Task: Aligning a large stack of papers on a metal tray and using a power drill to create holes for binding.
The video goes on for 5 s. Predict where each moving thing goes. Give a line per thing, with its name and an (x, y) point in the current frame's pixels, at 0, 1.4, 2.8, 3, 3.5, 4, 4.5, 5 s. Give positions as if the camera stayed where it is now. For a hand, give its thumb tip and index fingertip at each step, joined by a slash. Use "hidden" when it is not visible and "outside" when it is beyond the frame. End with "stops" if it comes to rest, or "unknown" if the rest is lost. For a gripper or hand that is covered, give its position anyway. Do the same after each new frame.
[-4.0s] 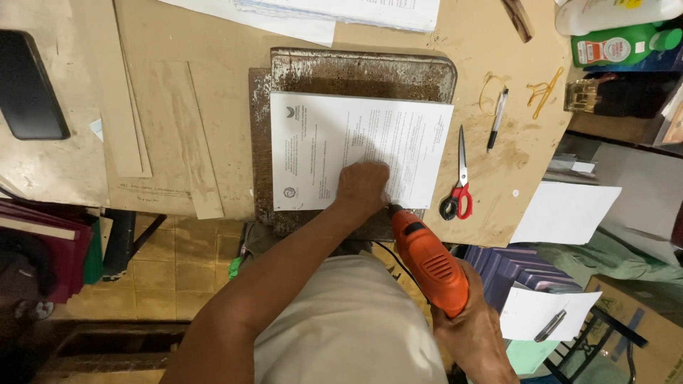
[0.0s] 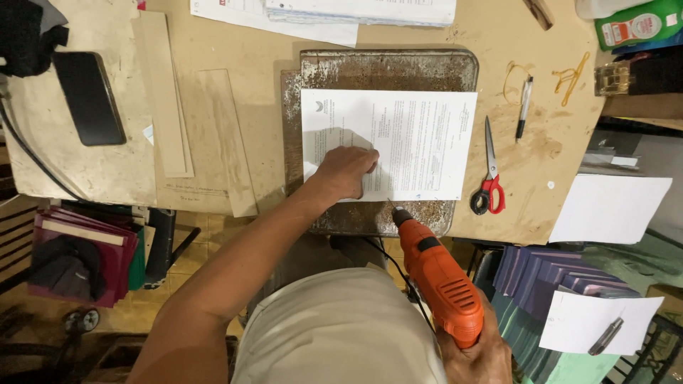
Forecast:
orange power drill: (440, 279) (438, 276) (435, 273) (435, 273) (436, 272) (433, 267) (429, 256) (423, 249)
left hand: (352, 191)/(366, 175) (346, 184)/(364, 176) (373, 193)/(368, 171) (374, 193)/(370, 168) (377, 189)/(372, 169) (376, 187)/(373, 168) (372, 184)/(373, 169) (370, 183)/(373, 170)
right hand: (441, 322)/(472, 284) (435, 318)/(465, 273) (438, 319)/(465, 275) (436, 318)/(463, 272) (434, 319)/(459, 271) (434, 314)/(458, 265) (434, 305)/(458, 256) (429, 298)/(451, 252)

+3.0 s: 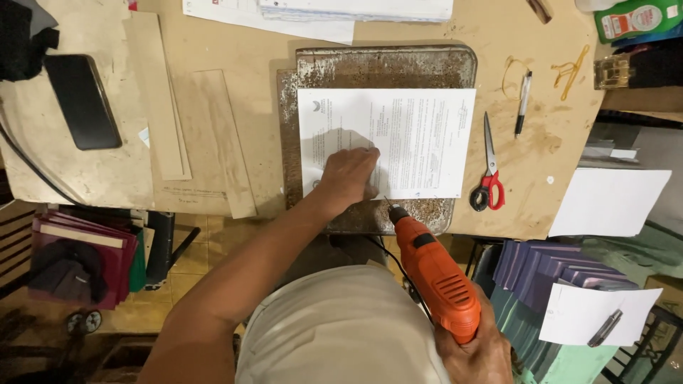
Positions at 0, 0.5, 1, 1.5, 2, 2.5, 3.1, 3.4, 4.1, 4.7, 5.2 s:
orange power drill: (437, 275) (437, 274) (434, 269) (430, 257) (424, 251) (419, 244) (418, 240) (421, 243) (447, 292) (402, 287) (393, 281)
left hand: (374, 193)/(368, 169) (376, 189)/(371, 170) (375, 188)/(371, 168) (371, 184)/(372, 169) (369, 184)/(372, 171) (371, 184)/(372, 169) (369, 185)/(372, 170) (370, 185)/(372, 170) (362, 180)/(359, 171) (338, 190)/(339, 175) (335, 183)/(339, 174)
right hand: (438, 321)/(464, 273) (436, 321)/(460, 272) (435, 317)/(459, 267) (436, 307)/(459, 258) (431, 301)/(452, 254) (428, 296)/(446, 246) (431, 290)/(446, 236) (434, 292)/(444, 239) (440, 334)/(477, 308) (403, 323)/(445, 293) (390, 322)/(431, 283)

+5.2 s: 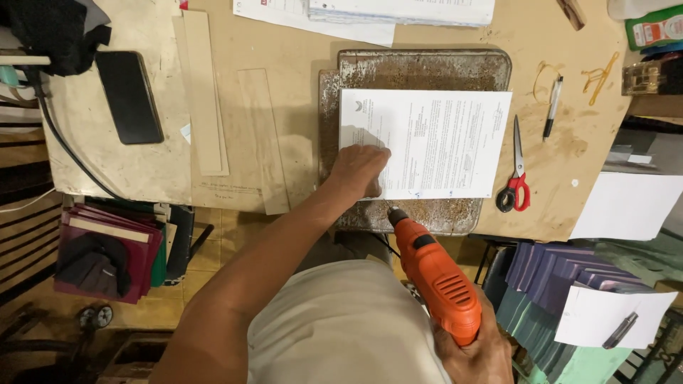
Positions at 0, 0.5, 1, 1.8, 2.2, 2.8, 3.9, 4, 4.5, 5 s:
orange power drill: (437, 276) (436, 273) (435, 271) (434, 267) (434, 267) (426, 258) (418, 247) (418, 246) (412, 242) (412, 244)
right hand: (437, 315)/(473, 279) (434, 317)/(466, 276) (435, 316)/(463, 274) (431, 314)/(461, 270) (429, 315)/(457, 267) (432, 309)/(458, 259) (432, 302)/(450, 247) (432, 300)/(449, 245) stops

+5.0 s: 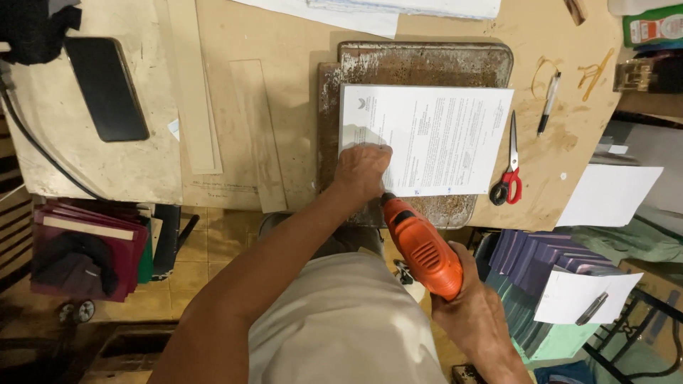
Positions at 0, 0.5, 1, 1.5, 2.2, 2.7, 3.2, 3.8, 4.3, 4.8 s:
orange power drill: (422, 246) (426, 259) (561, 298) (593, 190) (565, 178) stops
stack of printed papers: (422, 141) (422, 141) (425, 143) (430, 148) (434, 153) (440, 143) (432, 139) (438, 149) stops
left hand: (376, 180)/(380, 170) (373, 179)/(382, 170) (378, 190)/(384, 161) (404, 211)/(416, 168) (418, 196)/(436, 169) (423, 199)/(431, 166) (415, 196)/(432, 163) (424, 200)/(439, 170) stops
right hand: (439, 295)/(452, 243) (440, 304)/(448, 250) (539, 317)/(548, 295) (598, 203)/(566, 198) (561, 199)/(545, 205) (459, 231)/(453, 209) (439, 215)/(439, 182) (448, 205)/(445, 184) (469, 194)/(473, 176) (461, 191)/(462, 176)

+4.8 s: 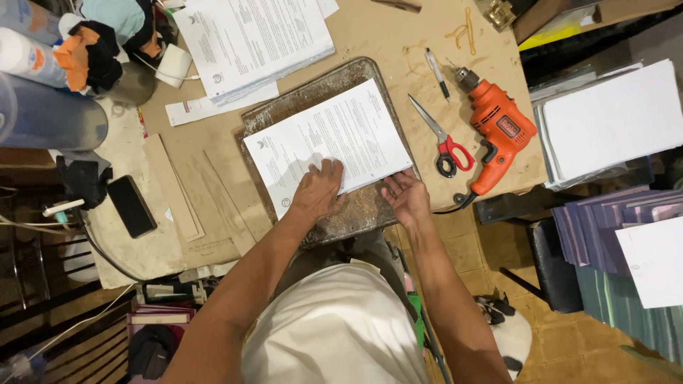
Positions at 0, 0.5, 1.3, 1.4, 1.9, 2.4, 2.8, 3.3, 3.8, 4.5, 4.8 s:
left hand: (343, 194)/(335, 164) (341, 193)/(335, 165) (340, 193)/(334, 164) (340, 193)/(333, 164) (340, 194)/(333, 165) (340, 194)/(333, 163) (342, 190)/(336, 163) (333, 191)/(339, 163) (340, 185)/(351, 160) (338, 184)/(344, 152) (312, 234)/(305, 198)
right hand: (397, 178)/(399, 165) (363, 198)/(365, 183) (367, 192)/(369, 176) (357, 200)/(358, 184) (302, 235)/(299, 227) (342, 211)/(340, 202) (365, 211)/(363, 198) (368, 215)/(359, 193) (385, 205)/(377, 196) (370, 217)/(353, 189) (497, 177)/(514, 165)

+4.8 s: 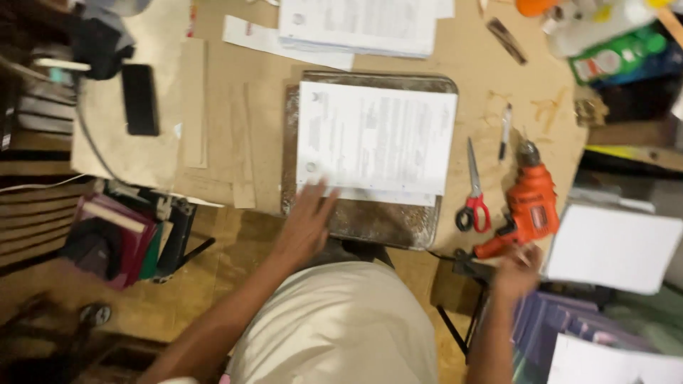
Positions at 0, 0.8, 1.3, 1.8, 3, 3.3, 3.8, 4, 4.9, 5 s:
orange power drill: (531, 205) (551, 231) (508, 263) (502, 254) (483, 252) (455, 249) (447, 240) (436, 235) (431, 241) (425, 239)
left hand: (323, 225)/(336, 191) (390, 228)/(411, 208) (410, 227)/(423, 202) (412, 228)/(425, 202) (406, 229)/(421, 203) (380, 226)/(387, 201) (385, 226)/(390, 199) (387, 224)/(390, 199) (361, 222)/(367, 197) (359, 220)/(354, 195)
right hand: (501, 249)/(521, 246) (533, 250)/(534, 244) (504, 293)/(516, 287) (498, 284)/(511, 270) (488, 291)/(511, 251) (458, 282)/(479, 248) (447, 274)/(470, 235) (441, 271)/(458, 227) (430, 273)/(456, 233) (425, 272)/(448, 231)

